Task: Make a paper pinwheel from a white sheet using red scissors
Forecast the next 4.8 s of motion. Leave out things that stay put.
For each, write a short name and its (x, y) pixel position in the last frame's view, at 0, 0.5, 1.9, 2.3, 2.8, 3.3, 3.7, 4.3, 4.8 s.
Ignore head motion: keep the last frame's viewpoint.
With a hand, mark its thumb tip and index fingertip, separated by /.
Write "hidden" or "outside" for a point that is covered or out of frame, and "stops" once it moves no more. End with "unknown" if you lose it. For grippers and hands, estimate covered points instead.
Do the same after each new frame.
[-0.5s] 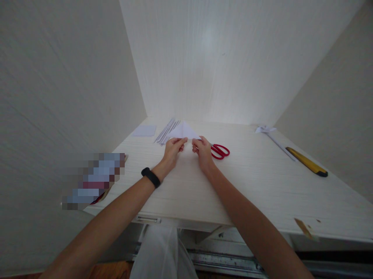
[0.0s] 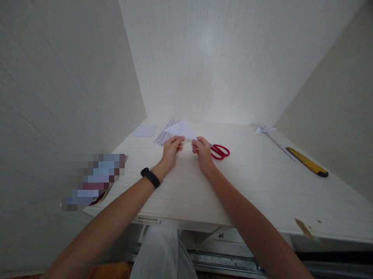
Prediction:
creased white paper square: (182, 130) (184, 129) (198, 131) (195, 127) (190, 133) (188, 133) (188, 133) (186, 131) (188, 134)

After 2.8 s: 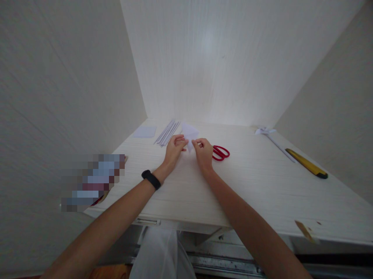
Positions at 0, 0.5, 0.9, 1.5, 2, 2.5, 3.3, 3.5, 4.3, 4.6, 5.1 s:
creased white paper square: (190, 134) (188, 135) (188, 134) (186, 133) (188, 135) (186, 136) (184, 136) (186, 137) (183, 137) stops
right hand: (193, 138)/(194, 137) (190, 140)/(192, 140) (188, 140)/(190, 143) (188, 139)/(189, 143) (189, 139)/(189, 140) (190, 139)/(190, 136) (191, 138)/(190, 137) (192, 138)/(192, 137) (192, 137)/(192, 137) (190, 139)/(190, 139) (186, 142)/(188, 141)

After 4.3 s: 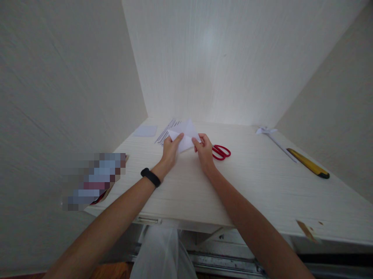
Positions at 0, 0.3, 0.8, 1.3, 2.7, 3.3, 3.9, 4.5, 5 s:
creased white paper square: (184, 136) (186, 137) (184, 138) (180, 138) (180, 131) (180, 126) (180, 121) (178, 117) (177, 115)
red-handled scissors: (216, 150) (216, 150) (216, 150) (216, 150) (209, 143) (211, 141) (208, 142) (202, 141) (199, 143)
left hand: (185, 133)/(183, 133) (187, 136)/(184, 134) (185, 137)/(184, 136) (179, 134)/(179, 134) (180, 132)/(178, 134) (175, 128)/(176, 128) (173, 128)/(172, 128) (170, 124)/(167, 124) (169, 121)/(165, 120)
right hand: (193, 137)/(193, 136) (191, 138)/(191, 138) (187, 141)/(189, 140) (188, 143)/(190, 142) (209, 146)/(211, 145) (207, 142)/(207, 145) (201, 143)/(210, 147) (198, 145)/(205, 147) (194, 144)/(200, 150)

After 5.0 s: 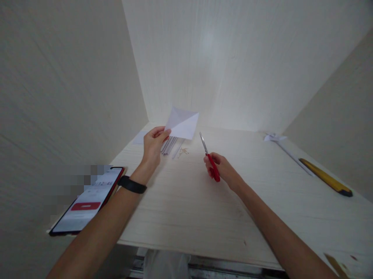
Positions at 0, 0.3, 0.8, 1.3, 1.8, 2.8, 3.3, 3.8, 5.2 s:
creased white paper square: (182, 123) (181, 121) (183, 121) (189, 124) (192, 127) stops
left hand: (172, 131)/(168, 129) (172, 129)/(168, 128) (174, 130)/(170, 128) (178, 132)/(175, 131) (181, 134)/(178, 133) stops
right hand: (201, 157)/(207, 163) (206, 151)/(209, 164) (200, 156)/(205, 170) stops

